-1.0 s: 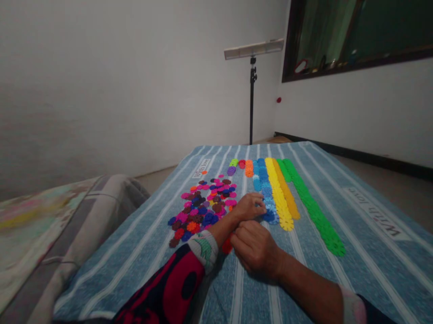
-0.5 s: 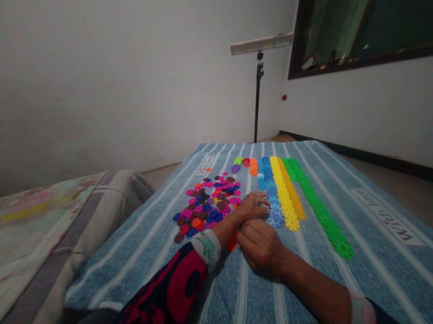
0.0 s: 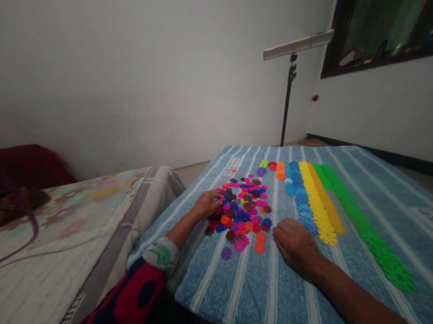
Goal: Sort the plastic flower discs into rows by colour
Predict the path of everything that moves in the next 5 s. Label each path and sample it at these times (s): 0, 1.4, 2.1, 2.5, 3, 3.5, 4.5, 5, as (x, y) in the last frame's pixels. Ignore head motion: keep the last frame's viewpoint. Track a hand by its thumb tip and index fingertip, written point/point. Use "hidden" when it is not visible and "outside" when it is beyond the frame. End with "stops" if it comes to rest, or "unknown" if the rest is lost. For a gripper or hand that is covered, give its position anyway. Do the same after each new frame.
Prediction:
purple flower disc: (226, 253) hidden (246, 217) (248, 216) (246, 226) stops
left hand: (221, 203)/(224, 201) (217, 205)/(221, 206) (221, 224)/(221, 213) (223, 210)/(225, 208) (218, 204)/(222, 202) unknown
right hand: (276, 233)/(277, 243) (225, 237)/(227, 234) (250, 218)/(250, 216) (253, 214)/(252, 211) (261, 211)/(258, 211) (248, 220)/(246, 220) (254, 217)/(251, 221) (263, 208)/(261, 213)

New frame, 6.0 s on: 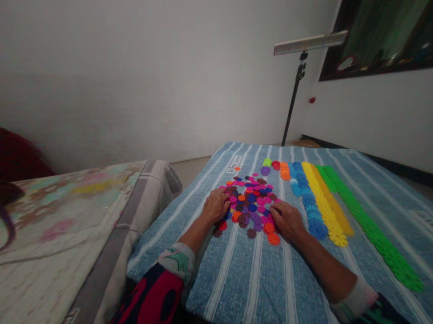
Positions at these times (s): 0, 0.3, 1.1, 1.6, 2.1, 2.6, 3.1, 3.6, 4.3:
red flower disc: hidden hidden (222, 195) (240, 198) (243, 203) (274, 166) stops
left hand: (228, 202)/(231, 202) (230, 203)/(231, 204) (225, 194)/(226, 200) (239, 197)/(241, 201) (244, 200)/(246, 205) (214, 190)/(218, 190) (211, 196)/(215, 198) stops
right hand: (272, 209)/(269, 213) (272, 209)/(270, 214) (271, 210)/(268, 213) (261, 209)/(256, 208) (247, 205)/(245, 209) (278, 168)/(277, 173) (281, 167)/(280, 170) (278, 167)/(276, 169) (258, 196)/(259, 197)

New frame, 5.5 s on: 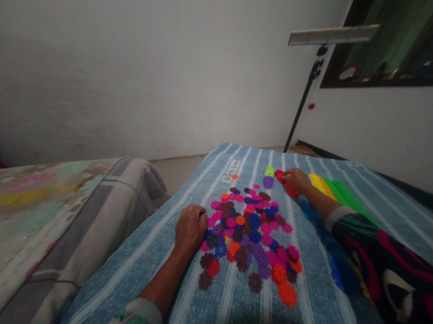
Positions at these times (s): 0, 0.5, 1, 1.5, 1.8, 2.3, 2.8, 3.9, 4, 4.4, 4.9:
red flower disc: hidden hidden (264, 214) (263, 215) (270, 196) (281, 179) hidden (281, 184) stops
red flower disc: hidden hidden hidden hidden hidden hidden hidden (234, 255) (235, 253) (236, 253) (243, 237)
right hand: (284, 179)/(281, 180) (265, 210)/(262, 209) (265, 215)/(265, 216) (266, 218)/(267, 220) (271, 200)/(271, 202) (286, 179)/(283, 182) (275, 188)/(272, 191) (234, 252)/(236, 250) (237, 250)/(237, 248) (239, 250)/(240, 248) (247, 231)/(247, 235)

